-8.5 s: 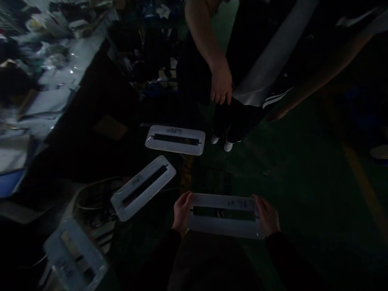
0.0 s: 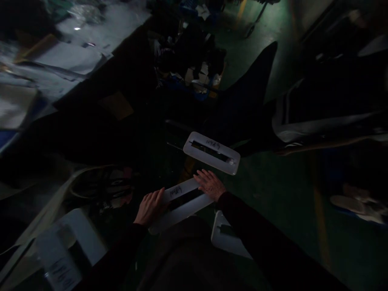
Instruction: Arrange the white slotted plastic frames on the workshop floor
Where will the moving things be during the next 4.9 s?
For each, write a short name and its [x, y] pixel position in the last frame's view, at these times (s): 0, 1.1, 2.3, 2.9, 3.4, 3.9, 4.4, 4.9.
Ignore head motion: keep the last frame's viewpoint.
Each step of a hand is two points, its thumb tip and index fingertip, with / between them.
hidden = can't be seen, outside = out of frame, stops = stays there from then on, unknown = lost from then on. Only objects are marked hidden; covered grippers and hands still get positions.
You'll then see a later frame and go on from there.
left hand: [167, 203]/[164, 190] [157, 207]/[163, 191] [158, 208]/[158, 193] [192, 195]/[189, 182] [161, 207]/[159, 193] [159, 209]/[158, 194] [223, 250]/[228, 234] [231, 233]/[222, 215]
right hand: [200, 188]/[195, 177] [193, 191]/[184, 180] [253, 203]/[248, 194] [267, 224]/[266, 214] [247, 204]/[245, 194] [277, 233]/[275, 222] [278, 239]/[275, 227] [284, 248]/[277, 240]

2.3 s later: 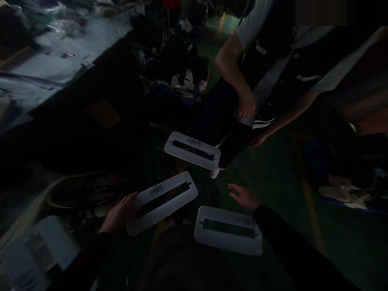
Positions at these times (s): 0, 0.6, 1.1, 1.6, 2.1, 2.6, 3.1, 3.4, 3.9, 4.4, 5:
left hand: [137, 206]/[138, 193] [171, 191]/[169, 179] [141, 206]/[139, 192] [138, 208]/[138, 193] [200, 240]/[204, 223] [211, 225]/[203, 208] [211, 223]/[202, 207] [213, 223]/[210, 206] [211, 222]/[212, 206] [210, 223]/[212, 207] [207, 223]/[211, 208]
right hand: [231, 193]/[227, 185] [247, 213]/[247, 204] [227, 195]/[225, 186] [257, 221]/[256, 211] [259, 227]/[257, 216] [265, 235]/[260, 229] [257, 234]/[255, 232] [262, 233]/[258, 218] [258, 231]/[254, 219] [249, 228]/[248, 220] [256, 232]/[252, 220]

